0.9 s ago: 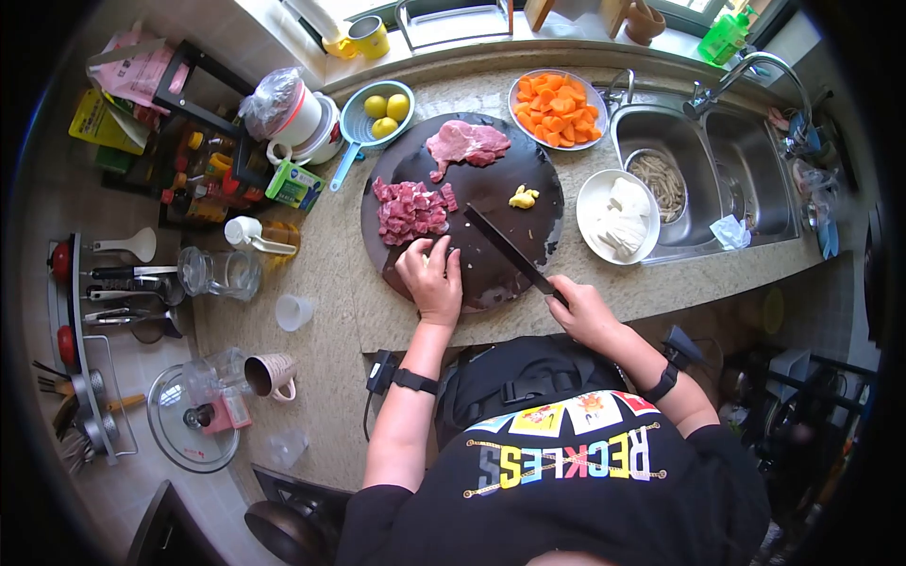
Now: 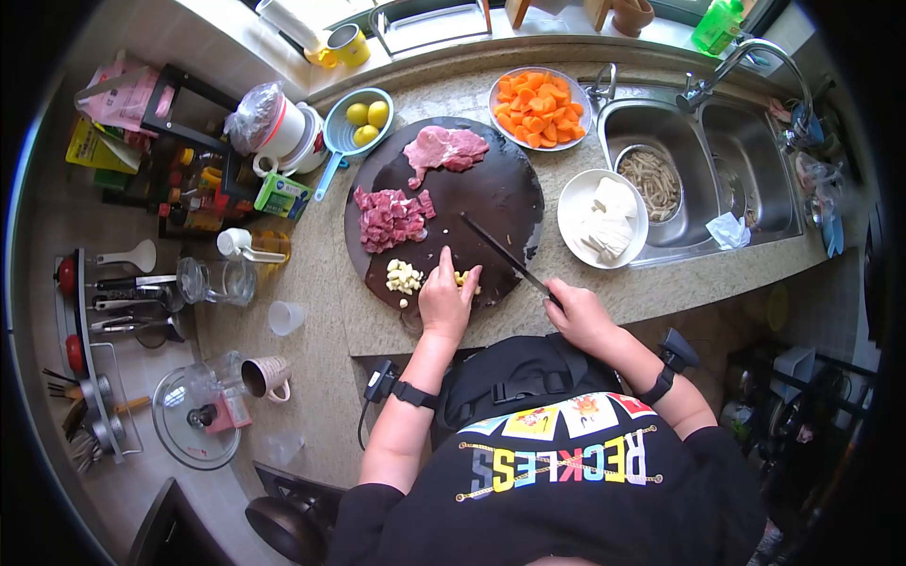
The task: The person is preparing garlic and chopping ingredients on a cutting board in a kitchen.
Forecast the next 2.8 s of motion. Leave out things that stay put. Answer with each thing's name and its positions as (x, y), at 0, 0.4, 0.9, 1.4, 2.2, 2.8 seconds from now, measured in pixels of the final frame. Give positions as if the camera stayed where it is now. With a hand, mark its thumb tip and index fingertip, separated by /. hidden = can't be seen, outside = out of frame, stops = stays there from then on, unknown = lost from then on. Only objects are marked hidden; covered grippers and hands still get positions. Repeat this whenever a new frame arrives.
black-bladed kitchen knife: (510, 259) (501, 280) (509, 291) (488, 279) (504, 290) (485, 287)
left hand: (474, 267)/(451, 251) (467, 289)/(468, 276) (471, 281)/(464, 270) stops
right hand: (549, 300)/(548, 288) (545, 309)/(543, 291) (557, 324)/(559, 310) (534, 309)/(536, 299) (559, 322)/(561, 314) (544, 317)/(544, 305)

